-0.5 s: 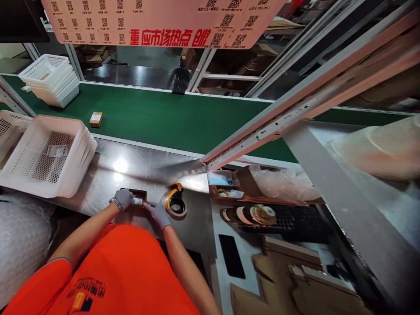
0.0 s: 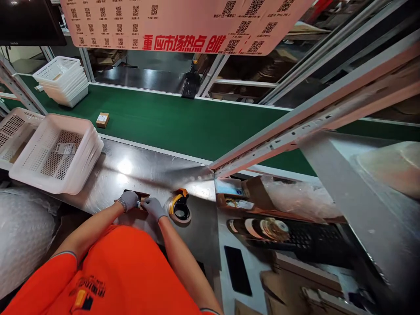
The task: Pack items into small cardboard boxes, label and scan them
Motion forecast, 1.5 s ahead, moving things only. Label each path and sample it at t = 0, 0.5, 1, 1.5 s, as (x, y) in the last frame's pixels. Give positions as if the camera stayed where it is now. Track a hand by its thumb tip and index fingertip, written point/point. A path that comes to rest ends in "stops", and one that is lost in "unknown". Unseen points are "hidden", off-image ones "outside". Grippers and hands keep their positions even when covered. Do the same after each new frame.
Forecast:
left hand: (135, 201)/(135, 203) (127, 212)/(125, 197) (133, 209)/(131, 202) (130, 203)/(125, 200)
right hand: (141, 203)/(144, 209) (142, 213)/(141, 208) (142, 212)/(140, 210) (145, 208)/(143, 192)

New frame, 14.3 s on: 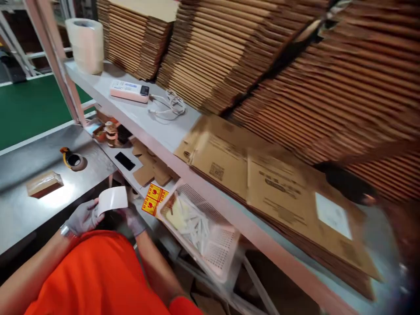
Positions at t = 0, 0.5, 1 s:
white shipping label: (112, 199) (76, 194) (48, 189)

